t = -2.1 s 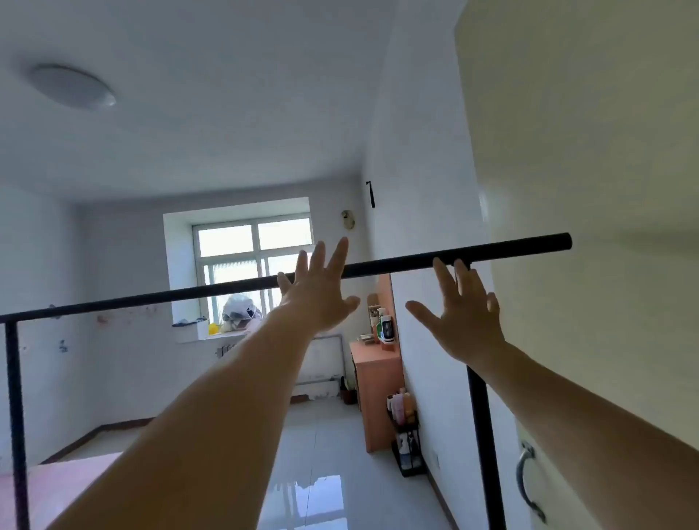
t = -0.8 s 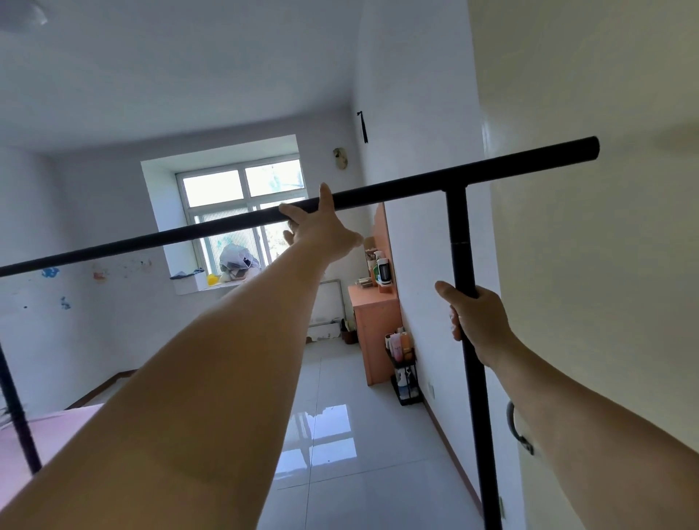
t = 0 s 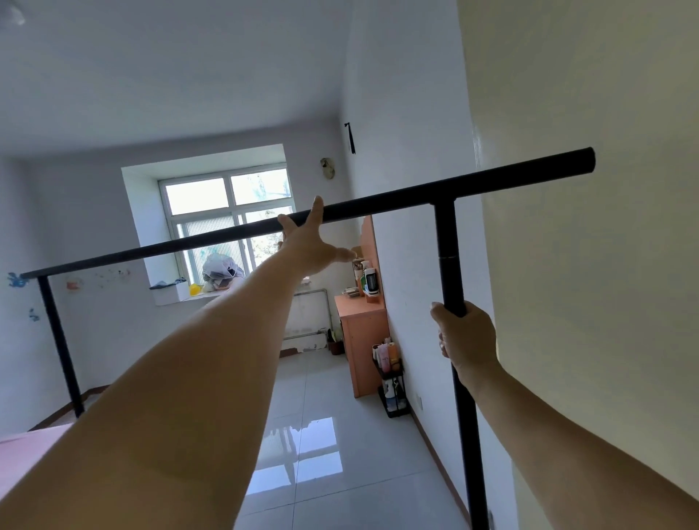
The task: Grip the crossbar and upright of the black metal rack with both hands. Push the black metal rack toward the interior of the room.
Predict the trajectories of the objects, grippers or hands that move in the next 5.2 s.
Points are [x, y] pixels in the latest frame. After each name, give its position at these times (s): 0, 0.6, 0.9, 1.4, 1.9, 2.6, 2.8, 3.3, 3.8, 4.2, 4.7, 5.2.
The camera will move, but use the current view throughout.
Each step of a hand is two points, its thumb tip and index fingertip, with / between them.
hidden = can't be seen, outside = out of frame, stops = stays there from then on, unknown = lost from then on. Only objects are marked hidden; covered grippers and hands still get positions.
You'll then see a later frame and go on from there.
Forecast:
black metal clothes rack: [393, 200] [390, 202] [367, 208] [347, 212] [331, 215] [322, 219] [320, 220] [315, 223] [317, 225] stops
left hand: [354, 254]/[319, 197] [370, 220]/[337, 196] [362, 223]/[337, 199] [343, 235]/[325, 207] [328, 234]/[314, 212] [318, 221]/[312, 231] [317, 222]/[312, 229] [313, 224]/[308, 226] [315, 225]/[311, 229] stops
right hand: [432, 306]/[443, 323] [412, 310]/[422, 328] [390, 314]/[397, 323] [371, 309]/[375, 318] [354, 306]/[357, 314] [328, 293]/[328, 299] [326, 291]/[327, 295] [320, 284]/[320, 287] [321, 277]/[321, 280] [324, 272]/[325, 275] [328, 267]/[329, 269] [323, 264]/[323, 267]

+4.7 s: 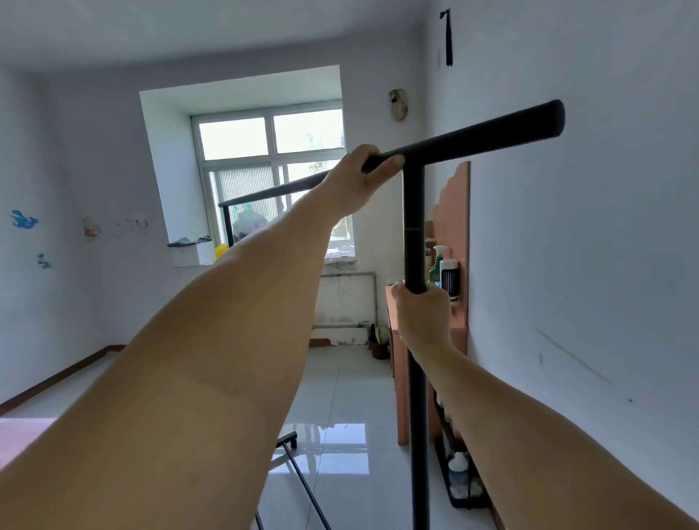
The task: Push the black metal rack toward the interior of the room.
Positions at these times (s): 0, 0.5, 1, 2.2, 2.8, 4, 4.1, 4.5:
black metal clothes rack: [406, 156] [389, 171] [373, 179] [357, 189] [347, 192] [328, 196] [328, 196] [322, 197]
left hand: [397, 157]/[382, 170] [384, 172]/[371, 184] [368, 179]/[360, 186] [353, 190]/[347, 193] [344, 193]/[339, 198] [327, 197]/[321, 200] [326, 197]/[321, 200] [321, 199]/[316, 201]
right hand: [396, 290]/[402, 304] [379, 267]/[380, 275] [368, 254]/[370, 258] [353, 238]/[355, 239] [344, 235]/[346, 235] [327, 231]/[330, 230] [326, 230]/[328, 230] [321, 229]/[324, 229]

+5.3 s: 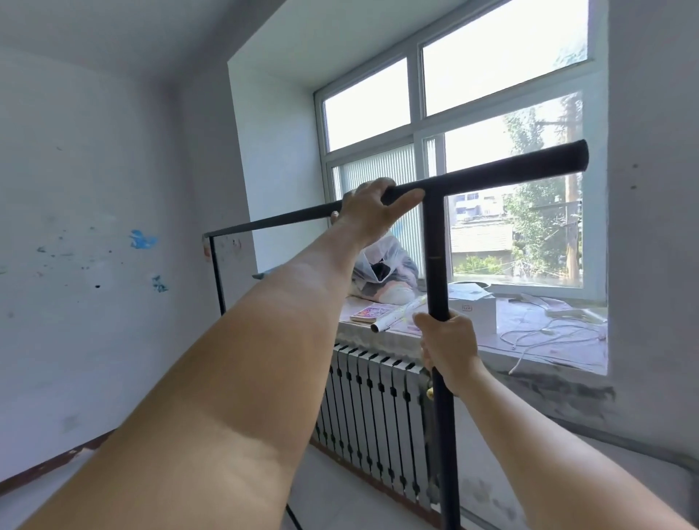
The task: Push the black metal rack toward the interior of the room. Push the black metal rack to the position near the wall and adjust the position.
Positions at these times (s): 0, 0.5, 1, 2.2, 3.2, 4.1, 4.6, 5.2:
black metal clothes rack: [424, 188] [409, 198] [418, 199] [405, 204] [349, 212] [324, 215] [324, 215] [300, 218]
left hand: [421, 191]/[401, 204] [382, 217]/[373, 199] [393, 207]/[383, 206] [391, 209]/[374, 210] [340, 217]/[323, 219] [315, 228]/[293, 210] [326, 222]/[306, 210] [302, 220]/[283, 214]
right hand: [415, 323]/[423, 329] [418, 292]/[427, 301] [436, 278]/[435, 287] [424, 270]/[424, 279] [365, 267]/[367, 276] [338, 270]/[335, 281] [332, 284]/[340, 290] [308, 283]/[315, 289]

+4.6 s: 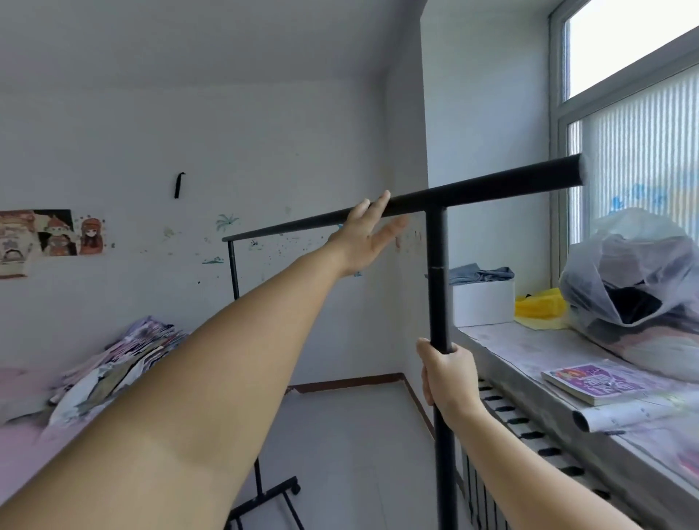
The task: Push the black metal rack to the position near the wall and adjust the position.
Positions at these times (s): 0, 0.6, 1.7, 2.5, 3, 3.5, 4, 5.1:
black metal clothes rack: [413, 202] [388, 208] [335, 221] [332, 224] [330, 226] [328, 228] [351, 227] [353, 228]
left hand: [405, 217]/[386, 192] [383, 213]/[367, 202] [328, 223]/[323, 215] [308, 240]/[325, 225] [308, 240]/[323, 226] [310, 240]/[322, 226] [342, 232]/[346, 226] [349, 231]/[348, 228]
right hand: [419, 346]/[434, 363] [397, 326]/[404, 341] [343, 305]/[347, 314] [334, 294]/[339, 295] [332, 286]/[335, 287] [330, 282]/[333, 282] [353, 276]/[358, 275] [355, 269]/[361, 269]

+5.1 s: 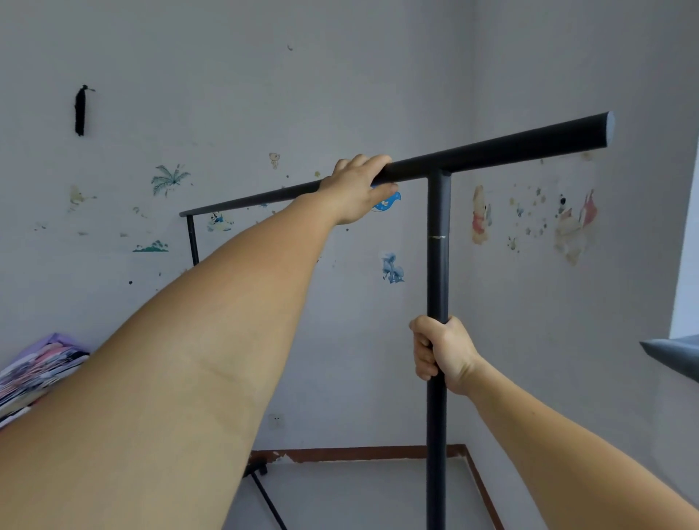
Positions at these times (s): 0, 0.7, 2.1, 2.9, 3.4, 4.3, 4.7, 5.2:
black metal clothes rack: [413, 168] [446, 176] [467, 180] [418, 187] [408, 190] [410, 195] [406, 193] [404, 197]
left hand: [393, 183]/[391, 171] [425, 178]/[420, 178] [451, 185]/[444, 185] [403, 200]/[396, 180] [380, 208]/[379, 188] [388, 211]/[387, 191] stops
right hand: [412, 333]/[435, 339] [447, 301]/[466, 307] [473, 284]/[489, 285] [427, 270]/[435, 273] [425, 255]/[428, 264] [426, 244]/[428, 252] [421, 237]/[423, 246] [420, 236]/[421, 243]

